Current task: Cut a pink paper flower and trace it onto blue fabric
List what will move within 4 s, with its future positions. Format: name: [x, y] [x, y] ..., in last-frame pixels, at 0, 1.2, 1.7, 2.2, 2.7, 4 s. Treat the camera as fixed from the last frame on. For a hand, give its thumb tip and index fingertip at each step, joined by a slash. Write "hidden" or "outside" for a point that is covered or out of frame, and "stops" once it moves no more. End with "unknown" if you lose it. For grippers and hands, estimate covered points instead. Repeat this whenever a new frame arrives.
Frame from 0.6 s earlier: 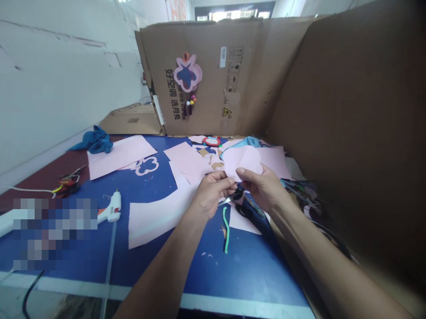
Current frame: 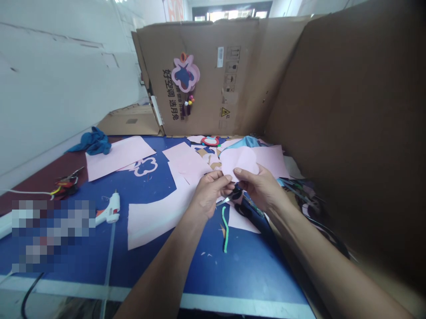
pink paper flower cutout: [238, 163] [195, 153] [194, 156] [197, 155] [201, 154] [214, 153]
black-handled scissors: [234, 195] [232, 195] [239, 194] [205, 195] [214, 197] [229, 183]
left hand: [233, 176]/[232, 179] [194, 164]/[190, 166] [196, 165]/[190, 171] unknown
right hand: [234, 169]/[235, 163] [245, 199]/[230, 191] [251, 199]/[241, 193] [212, 205]/[204, 196] [211, 202]/[207, 193] [232, 192]/[220, 183]

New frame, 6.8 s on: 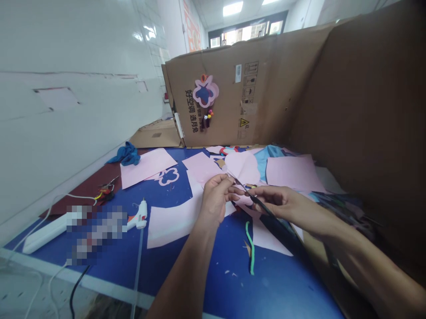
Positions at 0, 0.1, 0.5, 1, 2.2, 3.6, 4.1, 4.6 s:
right hand: [252, 203]/[242, 198] [252, 203]/[241, 199] [250, 202]/[239, 198] [250, 201]/[240, 195] [258, 203]/[242, 187] [261, 203]/[244, 189] stops

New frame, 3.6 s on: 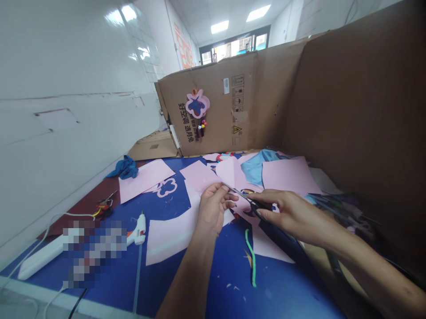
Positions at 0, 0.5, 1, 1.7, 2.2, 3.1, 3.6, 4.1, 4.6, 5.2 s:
right hand: [257, 210]/[240, 197] [257, 209]/[241, 200] [259, 210]/[242, 196] [258, 210]/[243, 200] [259, 211]/[241, 202] [260, 210]/[244, 199] stops

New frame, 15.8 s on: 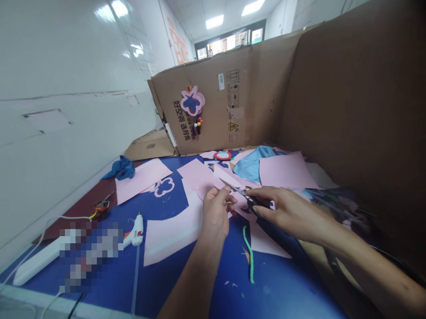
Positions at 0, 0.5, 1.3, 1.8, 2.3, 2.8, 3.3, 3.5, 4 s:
pink paper flower cutout: [227, 182] [225, 184] [222, 183] [218, 177] [217, 172] [220, 171] [220, 171] [219, 171] [217, 171]
black-handled scissors: [248, 198] [250, 201] [258, 190] [255, 200] [251, 203] stops
left hand: [233, 186]/[228, 190] [227, 184]/[225, 185] [224, 187]/[220, 184] [221, 183]/[220, 186] [219, 180]/[217, 188] [219, 180]/[218, 187] [220, 180]/[218, 182] stops
right hand: [255, 205]/[241, 195] [255, 210]/[242, 203] [260, 197]/[250, 187] [265, 205]/[254, 208] [262, 208]/[254, 214] [262, 207]/[248, 210] [261, 207]/[245, 209] stops

